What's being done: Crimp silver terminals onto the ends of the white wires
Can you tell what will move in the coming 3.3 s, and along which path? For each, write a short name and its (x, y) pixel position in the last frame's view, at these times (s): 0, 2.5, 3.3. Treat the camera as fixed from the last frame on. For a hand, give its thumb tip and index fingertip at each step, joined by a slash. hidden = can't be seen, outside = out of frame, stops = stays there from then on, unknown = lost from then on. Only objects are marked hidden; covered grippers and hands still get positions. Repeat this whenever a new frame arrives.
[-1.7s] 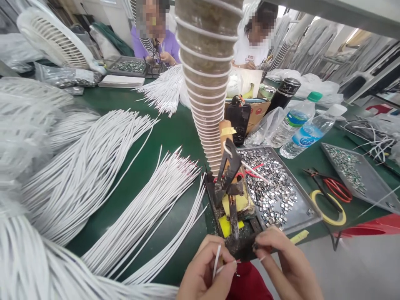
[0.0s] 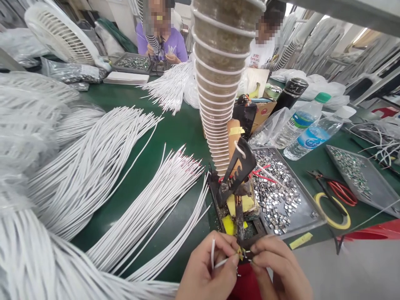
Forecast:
small bunch of white wires: (215, 260) (224, 272) (223, 272)
left hand: (239, 254)/(234, 264) (236, 262)/(239, 271) (242, 261)/(237, 274)
right hand: (255, 257)/(254, 266) (267, 204)/(264, 204) (251, 261)/(248, 262)

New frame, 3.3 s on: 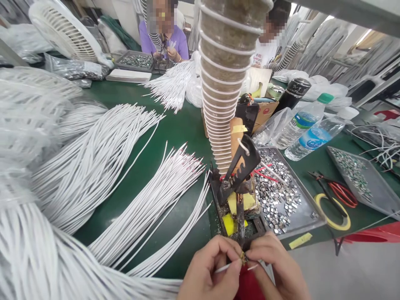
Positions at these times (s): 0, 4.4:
small bunch of white wires: (223, 268) (233, 263)
right hand: (251, 258)/(248, 260) (270, 232)/(266, 236)

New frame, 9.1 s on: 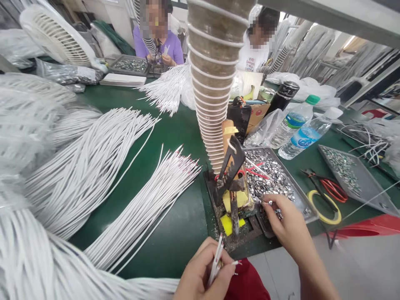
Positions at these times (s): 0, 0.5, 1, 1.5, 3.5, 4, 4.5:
small bunch of white wires: (216, 262) (217, 260) (215, 258) (211, 251) (235, 273) hidden hidden
small silver terminal: (259, 201) (242, 248) (244, 249) (242, 242) hidden hidden hidden
left hand: (229, 259)/(230, 276) (232, 253)/(230, 268) (232, 249)/(230, 265) (231, 243)/(226, 258) unknown
right hand: (265, 202)/(262, 205) (248, 250)/(244, 256) (253, 252)/(249, 255) (249, 251)/(245, 254) (255, 275)/(253, 275) (266, 205)/(262, 204) (260, 234)/(257, 239)

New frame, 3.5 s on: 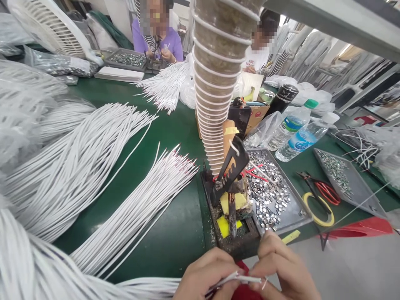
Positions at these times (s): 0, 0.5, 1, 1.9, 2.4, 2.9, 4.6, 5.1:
small bunch of white wires: (233, 278) hidden hidden (204, 257) (204, 259) (212, 270) (242, 285) hidden
small silver terminal: hidden hidden (251, 237) (238, 245) (237, 248) (244, 259) hidden hidden
right hand: (253, 280)/(250, 280) (263, 207)/(259, 206) (257, 237)/(254, 242) (247, 251)/(244, 257) (247, 249)/(241, 255) (254, 260)/(249, 259) (253, 272)/(261, 284) (264, 220)/(259, 219)

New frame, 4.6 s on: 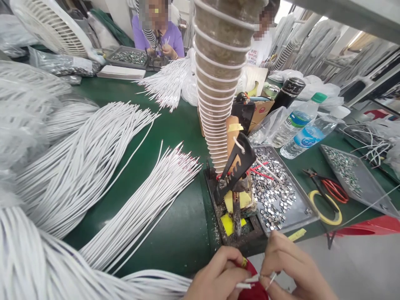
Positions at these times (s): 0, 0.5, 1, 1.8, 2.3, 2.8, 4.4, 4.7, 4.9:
small bunch of white wires: (246, 283) hidden hidden (214, 264) (210, 255) (212, 263) (230, 284) (229, 283) (228, 282)
small silver terminal: hidden (260, 210) (264, 219) (246, 252) (244, 244) (242, 247) (262, 270) (261, 263) (261, 259)
right hand: (257, 270)/(266, 282) (268, 218)/(263, 216) (270, 222)/(266, 222) (257, 255)/(250, 257) (252, 252)/(249, 258) (250, 252)/(247, 259) (263, 199)/(262, 202) stops

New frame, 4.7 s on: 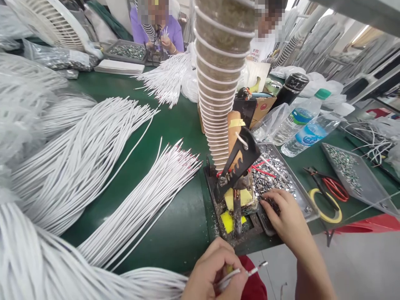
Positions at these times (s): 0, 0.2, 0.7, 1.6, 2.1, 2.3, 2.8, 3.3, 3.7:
small bunch of white wires: (228, 280) (227, 279) (227, 280) (219, 263) (216, 252) (217, 256) (220, 265) (234, 269) (238, 273)
small silver terminal: hidden hidden (264, 227) (251, 249) (243, 241) (242, 244) (243, 252) hidden hidden
right hand: (263, 199)/(262, 198) (262, 197)/(262, 201) (270, 229)/(269, 234) (257, 258)/(252, 260) (253, 246)/(246, 253) (250, 248)/(243, 253) (260, 250)/(259, 258) (249, 259)/(248, 264) (244, 273)/(246, 274)

